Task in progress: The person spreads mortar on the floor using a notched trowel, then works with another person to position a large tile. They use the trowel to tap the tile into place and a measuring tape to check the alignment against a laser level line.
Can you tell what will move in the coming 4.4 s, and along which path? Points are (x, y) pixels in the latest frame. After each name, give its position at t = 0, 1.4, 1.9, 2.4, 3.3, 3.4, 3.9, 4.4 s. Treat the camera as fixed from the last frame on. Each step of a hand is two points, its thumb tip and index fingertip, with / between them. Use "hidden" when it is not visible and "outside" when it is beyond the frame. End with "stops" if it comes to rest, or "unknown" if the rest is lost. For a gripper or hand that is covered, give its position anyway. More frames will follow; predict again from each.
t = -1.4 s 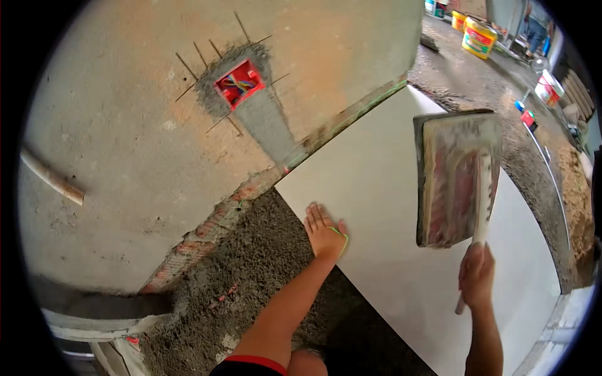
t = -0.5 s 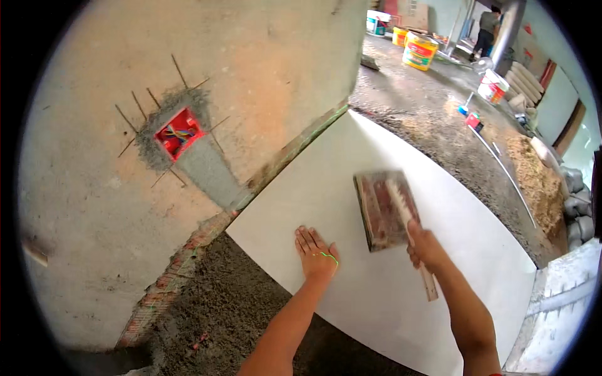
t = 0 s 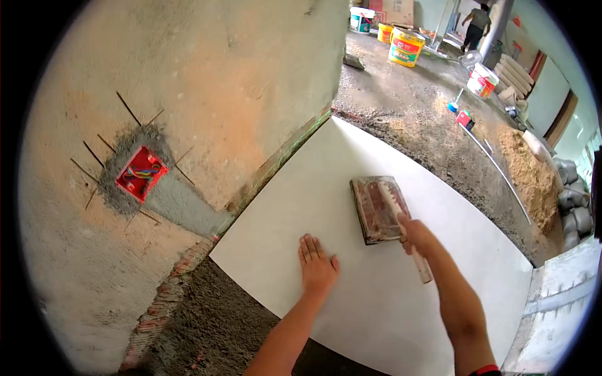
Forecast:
rubber tile-tapping float with white handle: (381, 211) (508, 314) (508, 329) (506, 320) (490, 322) (488, 325) (503, 314) (501, 315)
left hand: (334, 257)/(313, 239) (420, 314)/(422, 292) (442, 297)/(440, 278) (438, 302)/(442, 282) (475, 228)/(467, 215) (476, 229)/(470, 215) (480, 237)/(475, 220) (474, 236)/(462, 222)
right hand: (401, 216)/(398, 233) (506, 330)/(492, 339) (508, 339)/(496, 352) (502, 332)/(487, 348) (490, 342)/(481, 353) (489, 344)/(481, 353) (504, 322)/(501, 328) (501, 267)/(508, 265)

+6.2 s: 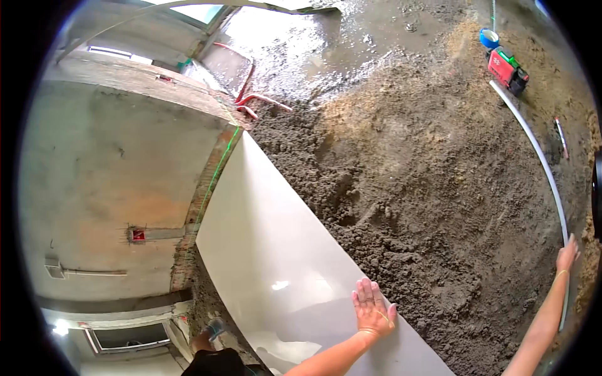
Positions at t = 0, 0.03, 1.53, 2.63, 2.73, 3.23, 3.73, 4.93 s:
white measuring tape strip: (553, 186) (553, 186) hidden outside outside outside outside hidden
left hand: (395, 306)/(372, 283) (395, 306)/(372, 283) (291, 349)/(286, 334) (290, 341)/(284, 330) (292, 336)/(286, 324) unknown

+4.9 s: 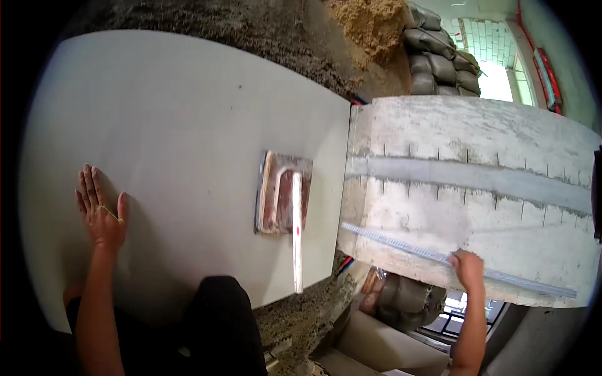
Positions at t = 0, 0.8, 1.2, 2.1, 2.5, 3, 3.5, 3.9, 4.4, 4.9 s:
white measuring tape strip: (456, 262) (451, 89) (448, 88) outside hidden hidden hidden hidden hidden hidden
right hand: (453, 257)/(459, 260) (460, 103)/(475, 108) (458, 104)/(473, 109) unknown

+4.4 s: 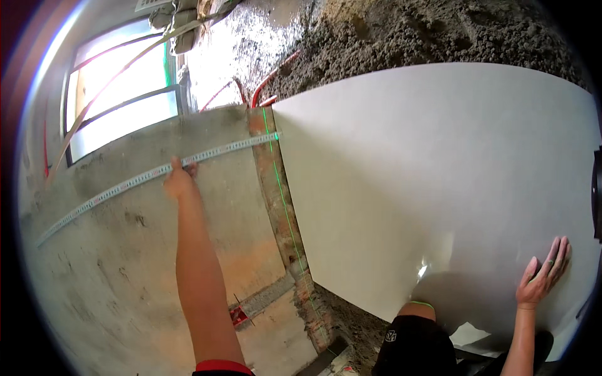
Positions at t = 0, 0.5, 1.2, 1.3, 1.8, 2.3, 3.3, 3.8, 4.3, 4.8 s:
white measuring tape strip: (155, 173) (213, 335) (231, 346) (233, 343) (234, 344) outside outside stops
left hand: (174, 159)/(183, 165) (208, 299)/(218, 299) (240, 305)/(248, 304) (241, 305)/(250, 304) (240, 305)/(251, 305) (292, 369)/(300, 371) outside/(417, 375) (358, 317)/(351, 312) (506, 299)/(490, 290) unknown
right hand: (540, 256)/(560, 236) (541, 253)/(558, 237) (528, 278)/(545, 267) (528, 277)/(546, 265) unknown

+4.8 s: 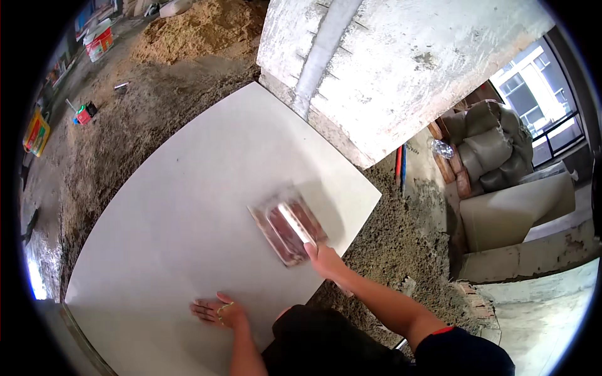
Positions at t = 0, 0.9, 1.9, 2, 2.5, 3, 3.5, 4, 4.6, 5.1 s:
rubber tile-tapping float with white handle: (289, 227) (225, 70) (224, 102) (226, 147) (265, 171) (289, 189) (300, 196) (299, 183) (232, 264) (153, 294)
right hand: (307, 239)/(311, 238) (258, 115)/(263, 128) (255, 135)/(261, 150) (244, 149)/(253, 167) (281, 184)/(289, 204) (312, 204)/(318, 228) (333, 227)/(337, 246) (335, 236)/(337, 236) (273, 272)/(281, 266) (185, 277)/(201, 276)

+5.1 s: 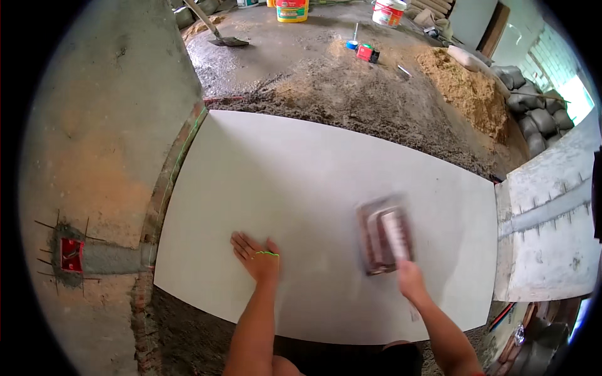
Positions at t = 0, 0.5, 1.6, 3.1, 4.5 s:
rubber tile-tapping float with white handle: (385, 235) (320, 187) (225, 134) (485, 174) (324, 170)
left hand: (268, 240)/(240, 234) (271, 238)/(243, 233) (273, 234)/(244, 228) (256, 232)/(236, 224) (234, 280)/(208, 279)
right hand: (411, 252)/(409, 262) (342, 183)/(349, 202) (240, 124)/(251, 141) (497, 203)/(489, 220) (364, 181)/(369, 204)

